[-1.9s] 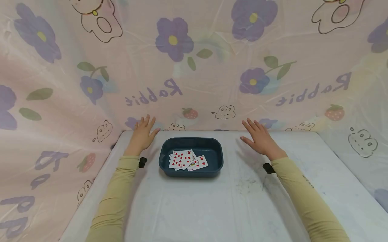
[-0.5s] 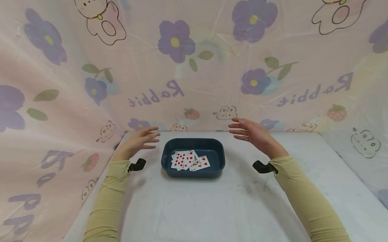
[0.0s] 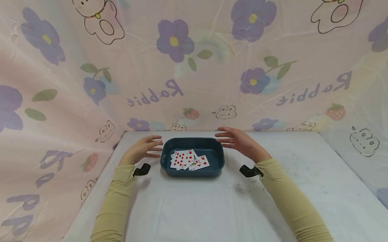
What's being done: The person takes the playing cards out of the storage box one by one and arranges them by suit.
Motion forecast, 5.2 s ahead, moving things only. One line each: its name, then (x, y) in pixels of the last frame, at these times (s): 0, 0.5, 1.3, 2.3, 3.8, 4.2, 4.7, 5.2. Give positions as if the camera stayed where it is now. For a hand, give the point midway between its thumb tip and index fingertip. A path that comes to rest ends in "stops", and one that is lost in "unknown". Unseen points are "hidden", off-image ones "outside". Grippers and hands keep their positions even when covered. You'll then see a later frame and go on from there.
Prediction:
nine of hearts playing card: (189, 157) (189, 157) (189, 157) (184, 160) (184, 156) (190, 153) (199, 141) (216, 130)
left hand: (162, 140) (164, 145) (164, 149) stops
right hand: (223, 129) (214, 138) (203, 143) (193, 148) (192, 153) (197, 148) (211, 141) (228, 136)

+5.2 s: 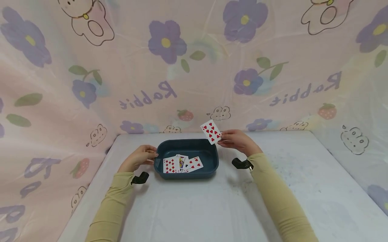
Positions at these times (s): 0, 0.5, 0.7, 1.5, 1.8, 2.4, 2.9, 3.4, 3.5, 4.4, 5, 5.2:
nine of hearts playing card: (211, 132) (222, 135) (223, 139) (222, 144) (224, 145) (222, 145) stops
right hand: (223, 137) (232, 142) (232, 146) (232, 148) (234, 148) (234, 146) (231, 139) (200, 136) (195, 140) (183, 152) (181, 151) (179, 150)

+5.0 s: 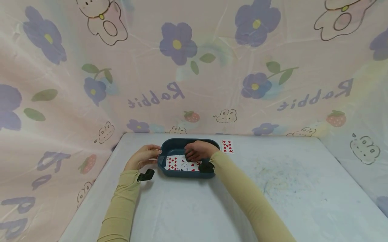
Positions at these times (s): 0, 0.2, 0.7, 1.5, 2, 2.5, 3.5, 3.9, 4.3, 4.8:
three of hearts playing card: hidden hidden (180, 160) (189, 157) (192, 156) (200, 144) (231, 148) (234, 160) (234, 164) (232, 164)
right hand: (186, 152) (184, 151) (180, 155) (194, 153) (200, 149) (208, 139) (241, 143) (242, 154) (241, 159) (240, 159)

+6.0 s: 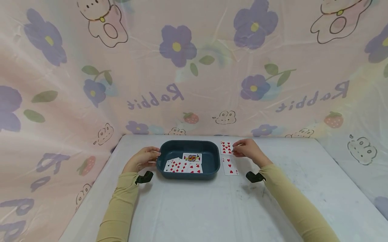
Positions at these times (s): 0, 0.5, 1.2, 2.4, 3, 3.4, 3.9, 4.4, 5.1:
face playing card: (192, 158) (192, 158) (191, 158) (191, 160) (193, 162) (194, 164) (196, 165) (199, 155) (227, 137)
right hand: (236, 148) (204, 143) (194, 154) (194, 160) (195, 163) (197, 164) (198, 161) (202, 153) (231, 136)

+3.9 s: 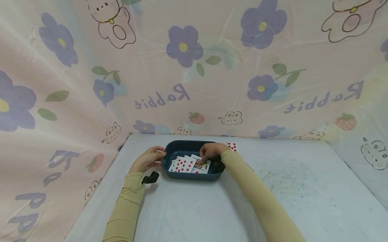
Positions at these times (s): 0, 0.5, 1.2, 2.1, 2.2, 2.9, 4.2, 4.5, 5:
face playing card: (201, 165) (204, 156) (232, 138) (251, 149) (251, 149) (251, 149) (247, 150) stops
right hand: (204, 162) (207, 153) (237, 137) (258, 149) (258, 149) (258, 149) (231, 133) (208, 138) (192, 153)

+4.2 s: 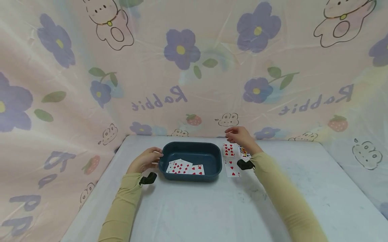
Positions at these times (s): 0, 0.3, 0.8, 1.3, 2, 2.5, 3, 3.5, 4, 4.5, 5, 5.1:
ten of diamonds playing card: (179, 168) (179, 168) (179, 168) (180, 167) (180, 164) (187, 158) (198, 153) (212, 147) (232, 142) (250, 144) (261, 151) (262, 152)
right hand: (228, 134) (205, 139) (189, 154) (185, 160) (186, 160) (196, 153) (205, 147) (219, 142) (239, 138) (258, 139) (271, 148) (271, 149)

